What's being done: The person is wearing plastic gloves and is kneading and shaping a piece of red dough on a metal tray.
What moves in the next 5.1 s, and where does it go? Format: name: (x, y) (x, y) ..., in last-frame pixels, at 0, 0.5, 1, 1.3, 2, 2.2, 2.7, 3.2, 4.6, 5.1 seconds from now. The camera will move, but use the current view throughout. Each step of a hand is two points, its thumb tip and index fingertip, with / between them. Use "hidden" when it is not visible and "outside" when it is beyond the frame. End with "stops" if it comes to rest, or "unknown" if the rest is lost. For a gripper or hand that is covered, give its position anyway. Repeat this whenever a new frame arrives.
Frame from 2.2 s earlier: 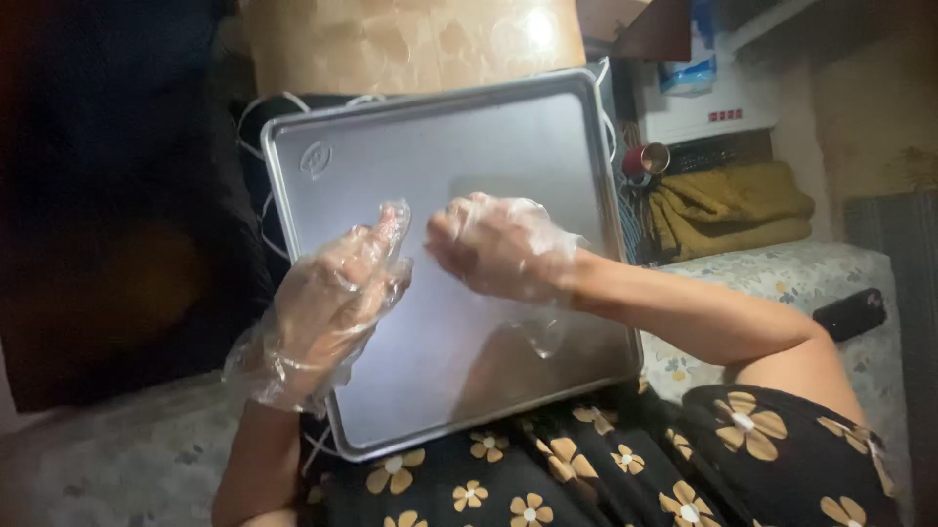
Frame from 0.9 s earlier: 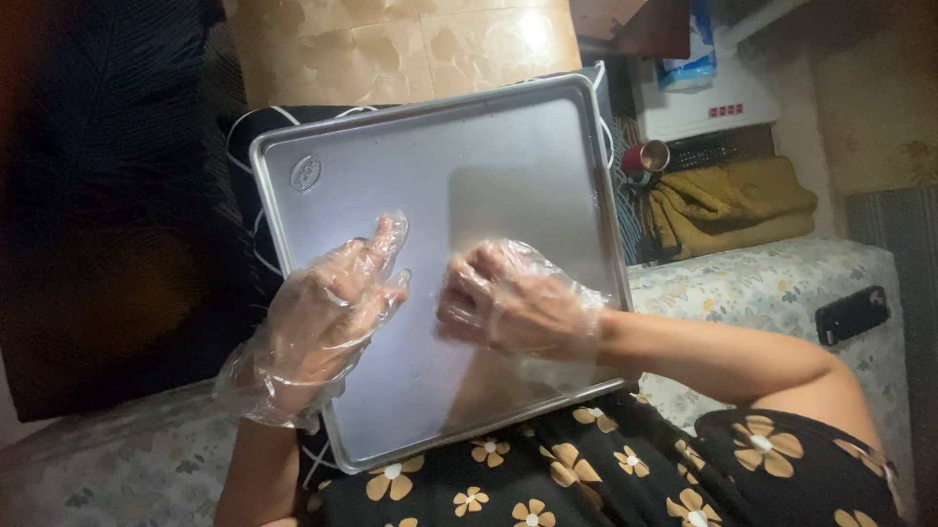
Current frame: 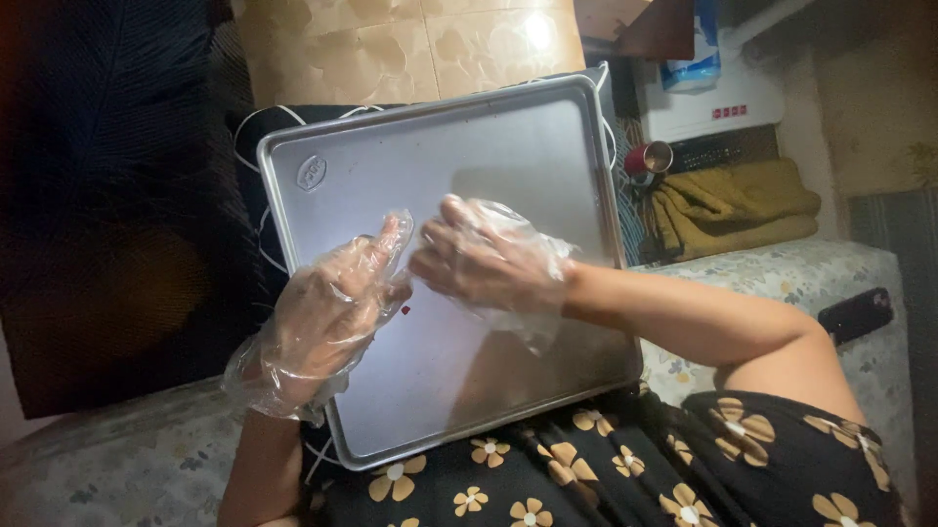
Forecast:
left hand: (413, 289)/(397, 223) (417, 297)/(397, 226) (408, 288)/(396, 224) (409, 292)/(399, 220) (416, 298)/(395, 225) (418, 301)/(396, 227) (423, 303)/(396, 228) (411, 288)/(394, 229) (382, 274)/(402, 236) (412, 298)/(405, 232)
right hand: (424, 269)/(428, 260) (483, 296)/(463, 284) (433, 261)/(436, 294) (489, 332)/(434, 263) (478, 289)/(461, 284) (444, 354)/(454, 284) (465, 274)/(420, 248) (407, 294)/(382, 291) (410, 299)/(398, 286) (464, 321)/(460, 300)

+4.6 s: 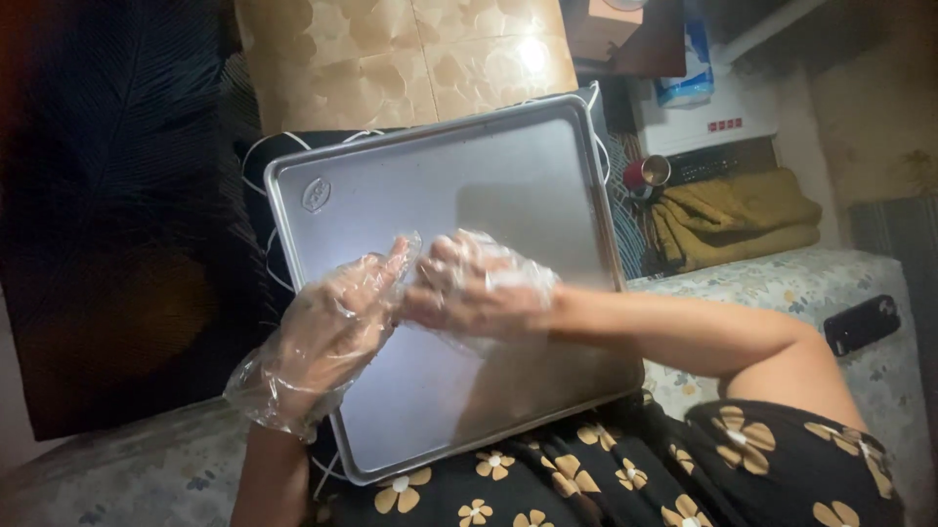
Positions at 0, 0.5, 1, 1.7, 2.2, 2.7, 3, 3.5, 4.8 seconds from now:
red dough: hidden (475, 315) (451, 294) (460, 303) (457, 300) (455, 298) (464, 301) (479, 306) (449, 249)
left hand: (385, 288)/(403, 251) (414, 311)/(407, 247) (411, 313)/(406, 252) (414, 317)/(404, 247) (407, 301)/(407, 243) (408, 305)/(405, 251) (426, 333)/(409, 243) (431, 335)/(412, 245) (414, 336)/(403, 246)
right hand: (411, 311)/(400, 299) (464, 332)/(460, 312) (450, 309)/(407, 284) (432, 288)/(418, 275) (407, 310)/(435, 283) (431, 323)/(454, 300) (433, 314)/(418, 292) (470, 319)/(465, 316) (437, 309)/(398, 286)

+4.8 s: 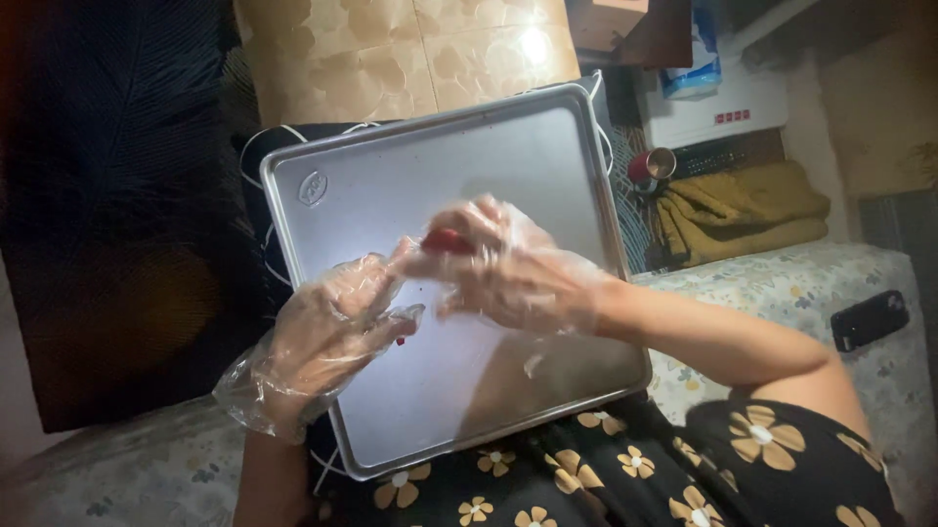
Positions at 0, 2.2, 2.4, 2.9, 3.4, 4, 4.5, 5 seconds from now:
red dough: (448, 244) (464, 258) (456, 253) (435, 247) (437, 269) (441, 267) (451, 264) (463, 260)
left hand: (414, 332)/(404, 241) (283, 190)/(278, 153) (284, 191)/(274, 151) stops
right hand: (438, 304)/(398, 281) (404, 206)/(385, 199) (473, 245)/(435, 213) (466, 245)/(428, 215) (470, 256)/(445, 225) (440, 298)/(450, 258) (458, 247)/(427, 257) (498, 266)/(458, 249)

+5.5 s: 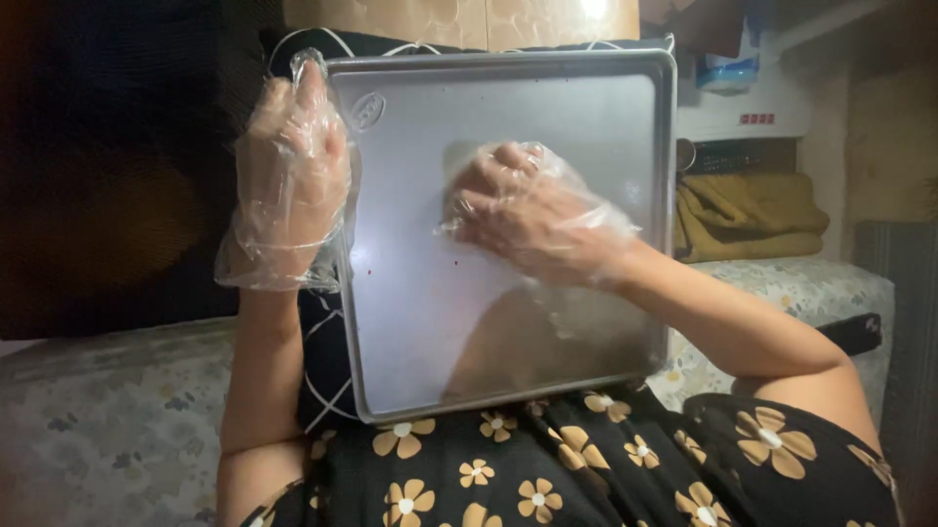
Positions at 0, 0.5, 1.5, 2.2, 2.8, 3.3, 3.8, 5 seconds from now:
red dough: (481, 215) (504, 227) hidden (481, 234) (489, 231) (496, 229) (511, 217) (482, 217)
left hand: (314, 111)/(312, 60) (637, 277)/(675, 241) (401, 171)/(408, 162) (398, 151)/(384, 148) (380, 160)/(401, 157) (373, 158)/(393, 147) (386, 160)/(389, 163) (379, 163)/(387, 147)
right hand: (464, 236)/(464, 215) (647, 66)/(578, 5) (478, 264)/(458, 221) (457, 252)/(463, 241) (504, 201)/(499, 204) (477, 266)/(467, 220) (578, 207)/(526, 202) (464, 225)/(439, 175)

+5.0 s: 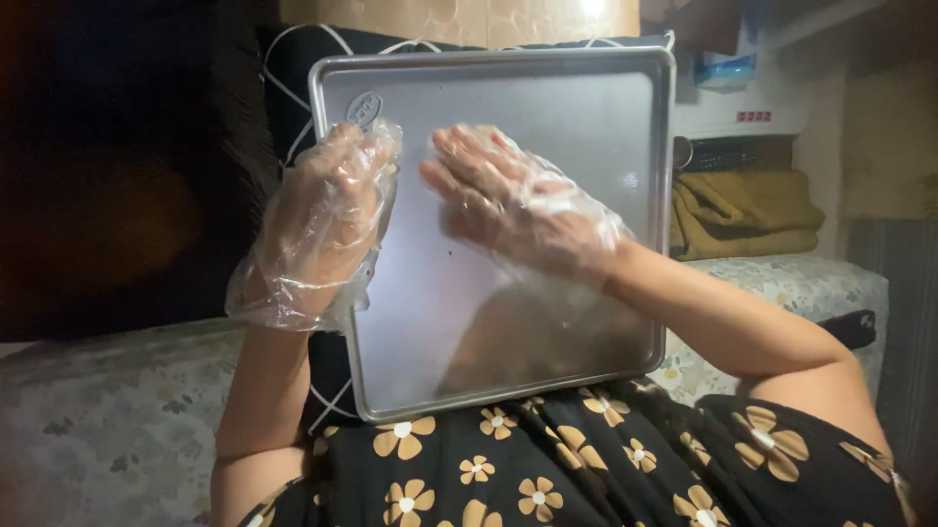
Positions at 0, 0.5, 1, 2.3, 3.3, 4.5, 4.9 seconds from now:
red dough: (472, 215) (487, 229) (477, 219) (501, 201) hidden (549, 215) (540, 215)
left hand: (368, 162)/(375, 145) (371, 175)/(383, 169) (364, 164)/(387, 174) (426, 210)/(442, 164) (551, 203)/(536, 230) (542, 268)/(587, 219) (538, 218)/(557, 218)
right hand: (455, 224)/(428, 174) (458, 232)/(426, 198) (503, 164)/(443, 151) (538, 231)/(514, 167) (644, 176)/(590, 150) (572, 169)/(561, 152) (593, 166)/(581, 135)

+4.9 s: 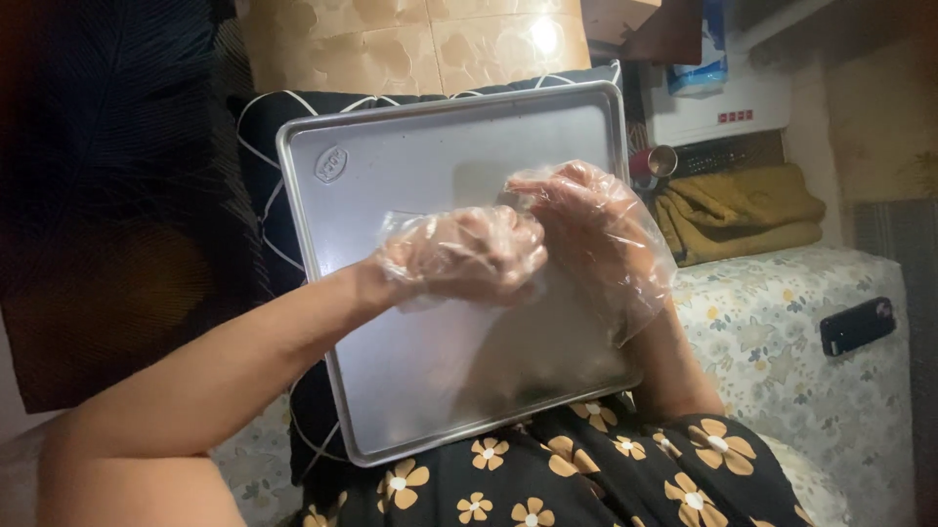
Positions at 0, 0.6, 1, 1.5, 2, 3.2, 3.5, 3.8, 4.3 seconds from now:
red dough: (504, 251) (491, 253) (507, 249) hidden hidden hidden (500, 227) (492, 248) (492, 248)
left hand: (510, 250)/(528, 248) (504, 270)/(519, 263) (511, 246)/(529, 257) (505, 264)/(515, 252) (502, 259)/(530, 215) (530, 258)/(506, 270) (499, 225)/(494, 189) (451, 151)/(444, 106) (528, 270)/(389, 5)
right hand: (544, 202)/(526, 176) (584, 193)/(541, 175) (560, 194)/(523, 181) (594, 213)/(523, 184) (601, 198)/(538, 182) (599, 222)/(542, 189) (554, 220)/(528, 184) (460, 318)/(469, 281) (466, 257)/(412, 279)

